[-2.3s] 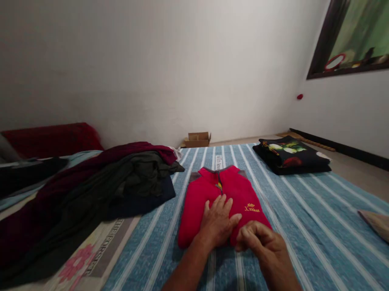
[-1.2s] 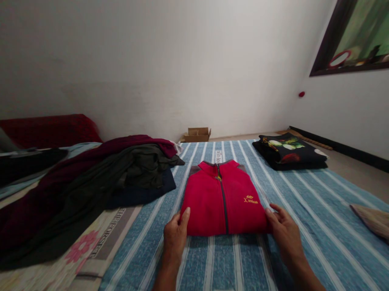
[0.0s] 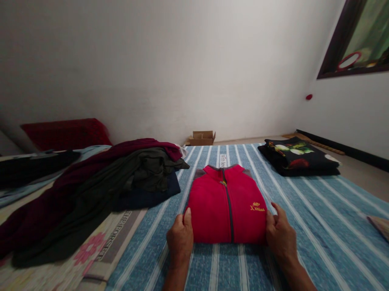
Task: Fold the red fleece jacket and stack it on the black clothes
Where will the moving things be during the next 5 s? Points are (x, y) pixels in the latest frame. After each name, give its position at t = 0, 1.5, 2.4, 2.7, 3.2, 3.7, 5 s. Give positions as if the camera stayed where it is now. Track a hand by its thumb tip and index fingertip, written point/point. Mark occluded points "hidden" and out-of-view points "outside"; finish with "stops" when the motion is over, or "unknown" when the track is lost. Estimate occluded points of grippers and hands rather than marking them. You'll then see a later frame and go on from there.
left hand: (187, 213)/(189, 222) (220, 207)/(215, 196) (194, 194)/(192, 193) (197, 191)/(198, 197) (198, 192)/(198, 200) stops
right hand: (268, 211)/(271, 203) (224, 225)/(224, 210) (266, 204)/(267, 204) (265, 202)/(266, 204) (257, 203)/(250, 210) (257, 203)/(249, 211) (258, 212)/(250, 210)

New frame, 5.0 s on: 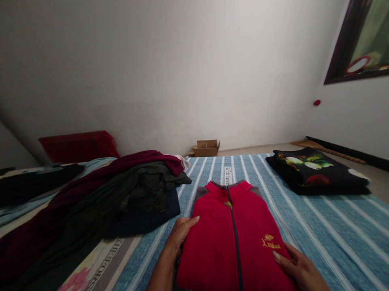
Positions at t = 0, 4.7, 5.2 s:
red fleece jacket: (234, 236) (310, 149) (315, 153)
right hand: (276, 250)/(265, 242) (350, 148)/(352, 146) (309, 145)/(313, 140)

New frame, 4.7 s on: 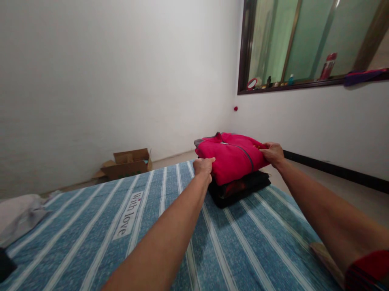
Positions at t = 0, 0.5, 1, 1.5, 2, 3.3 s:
red fleece jacket: (231, 156) (232, 162) stops
right hand: (257, 152)/(258, 150) (226, 155)/(230, 148) (221, 164)/(225, 159) (219, 184)/(221, 178) outside outside

